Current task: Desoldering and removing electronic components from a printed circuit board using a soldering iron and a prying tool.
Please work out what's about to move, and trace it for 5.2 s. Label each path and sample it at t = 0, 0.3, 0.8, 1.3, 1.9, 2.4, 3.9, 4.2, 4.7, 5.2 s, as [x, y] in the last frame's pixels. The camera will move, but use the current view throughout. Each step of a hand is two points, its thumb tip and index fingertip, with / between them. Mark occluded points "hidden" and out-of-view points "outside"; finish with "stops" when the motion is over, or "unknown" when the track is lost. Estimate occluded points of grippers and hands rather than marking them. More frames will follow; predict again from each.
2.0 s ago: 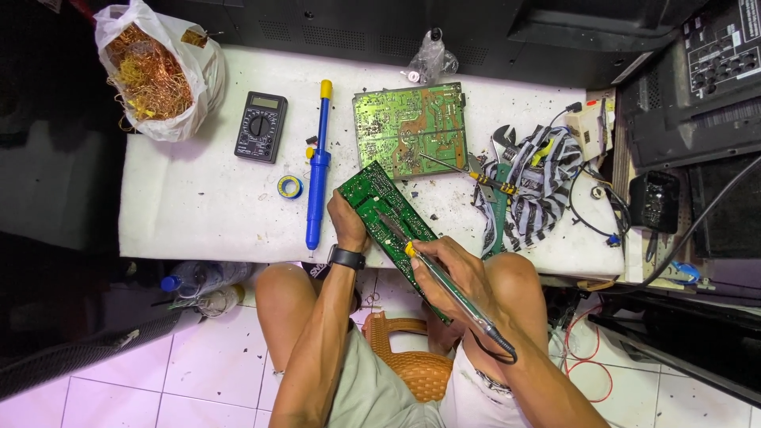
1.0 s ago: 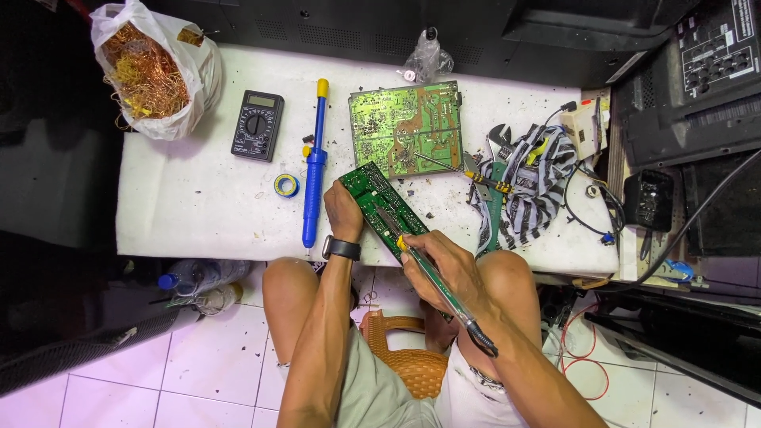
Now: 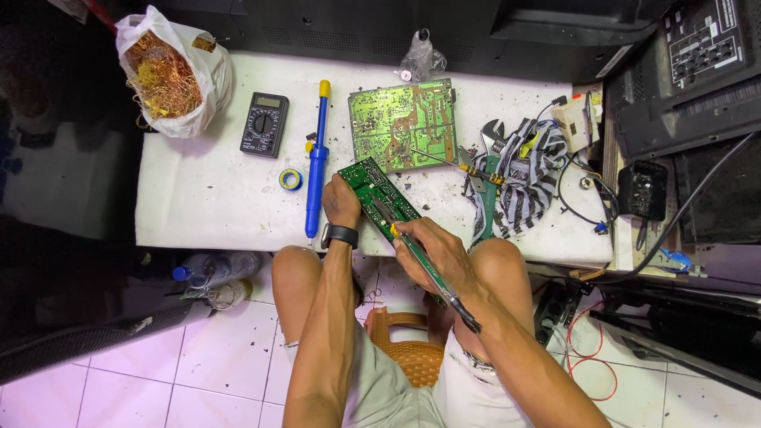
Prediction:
long dark green circuit board: [398, 224] [397, 224] [399, 228] [405, 206] [405, 201] [402, 234] [399, 221] stops
soldering iron with clear handle and yellow collar: [422, 262] [422, 263] [436, 240] [431, 230] [428, 225] [429, 236] [413, 239] stops
left hand: [336, 180]/[347, 188] [333, 178]/[351, 191] [342, 182]/[352, 187] [365, 167]/[370, 164] [384, 174]/[382, 157] [346, 162]/[388, 166] [351, 166]/[360, 167] stops
right hand: [398, 243]/[397, 229] [397, 245]/[397, 232] [414, 235]/[409, 218] [409, 232]/[416, 209] [411, 223]/[414, 206] [404, 241]/[414, 220] [403, 234]/[399, 210] stops

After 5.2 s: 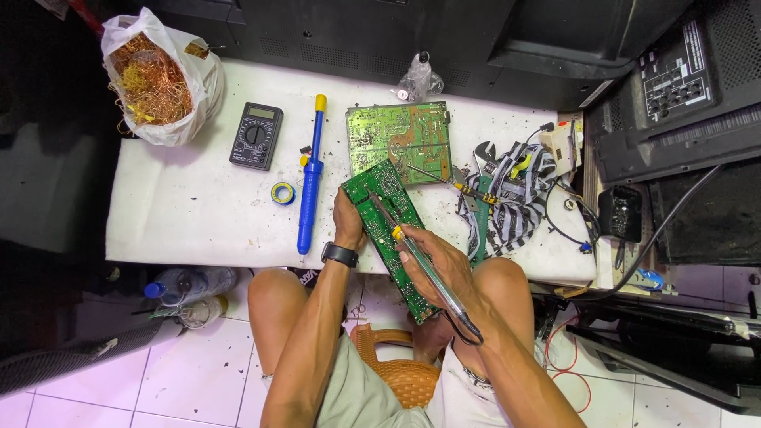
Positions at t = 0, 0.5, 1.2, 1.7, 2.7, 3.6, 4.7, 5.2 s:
soldering iron with clear handle and yellow collar: [419, 262] [439, 271] [442, 270] [444, 263] [441, 271] [439, 275] [429, 284] [428, 285]
right hand: [407, 256]/[403, 231] [422, 260]/[418, 239] [426, 261]/[420, 244] [428, 254]/[422, 238] [424, 262]/[420, 245] [419, 265]/[415, 248] [410, 275]/[406, 257] [408, 280]/[403, 259]

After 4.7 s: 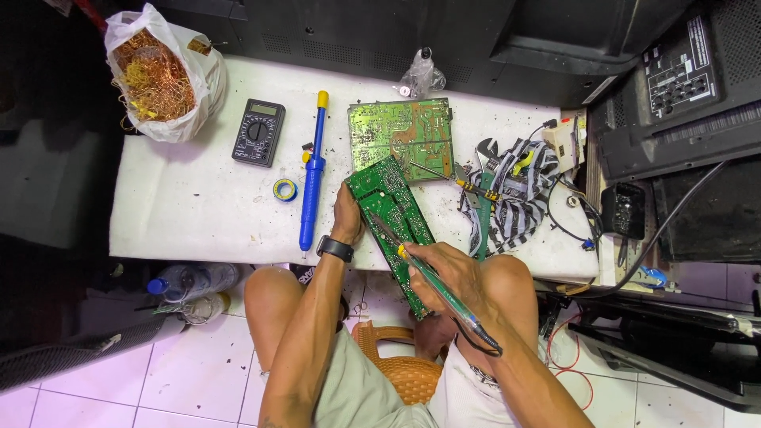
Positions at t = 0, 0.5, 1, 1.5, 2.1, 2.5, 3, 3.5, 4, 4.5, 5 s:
soldering iron with clear handle and yellow collar: [430, 278] [429, 279] [439, 269] [474, 168] [520, 26] [461, 173] [446, 179] [446, 176] [442, 175] [415, 168] [402, 150]
right hand: [411, 269]/[408, 252] [409, 274]/[405, 254] [422, 261]/[414, 241] [437, 170]/[439, 147] [479, 21]/outside [423, 174]/[425, 176] [415, 176]/[415, 176] [418, 174]/[418, 174] [413, 175]/[415, 175] [391, 178]/[393, 176] [379, 165]/[386, 167]

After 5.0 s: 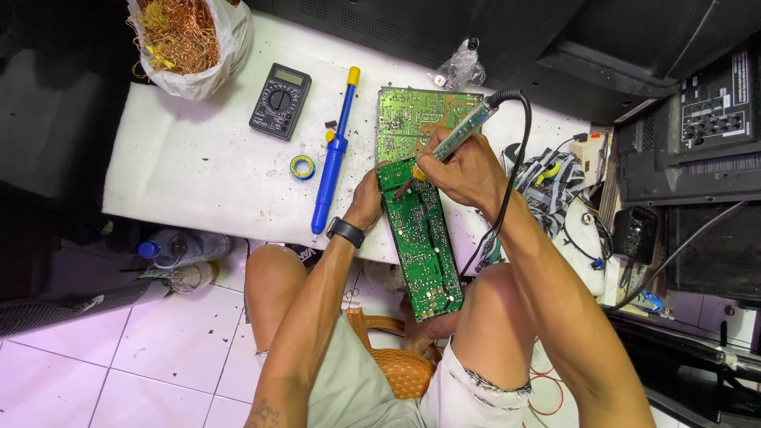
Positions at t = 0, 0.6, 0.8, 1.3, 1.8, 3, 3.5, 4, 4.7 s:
long dark green circuit board: [420, 239] [420, 241] [420, 241] [420, 241] [420, 241] [429, 243] [428, 251] [433, 255] [421, 236]
soldering iron with clear handle and yellow collar: [448, 146] [448, 147] [448, 147] [450, 148] [446, 144] [502, 181] [504, 184] [505, 192] [531, 194]
left hand: [388, 163]/[400, 166] [388, 167]/[400, 172] [388, 168]/[400, 173] [389, 167]/[401, 171] [390, 167]/[402, 171] [412, 178]/[448, 161] [417, 183]/[440, 185] [426, 173]/[441, 181] [386, 158]/[420, 144]
right hand: [422, 158]/[427, 161] [420, 162]/[426, 161] [424, 159]/[428, 158] [425, 159]/[431, 162] [421, 157]/[426, 159] [467, 181]/[470, 183] [471, 184]/[474, 187] [474, 193]/[475, 192] [489, 191]/[487, 190]

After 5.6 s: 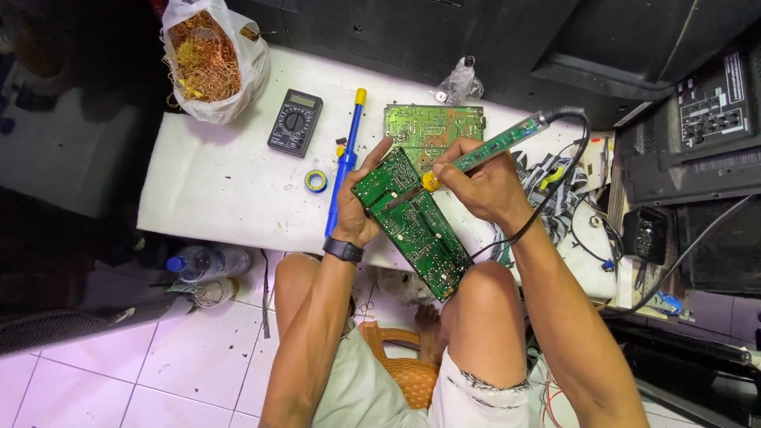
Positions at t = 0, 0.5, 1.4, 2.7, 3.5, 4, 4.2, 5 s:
left hand: [368, 174]/[388, 139] [364, 170]/[408, 139] [354, 150]/[410, 143] [351, 147]/[411, 137] stops
right hand: [437, 166]/[436, 164] [435, 170]/[436, 168] [436, 166]/[437, 163] [444, 156]/[440, 155] [439, 153]/[435, 152] stops

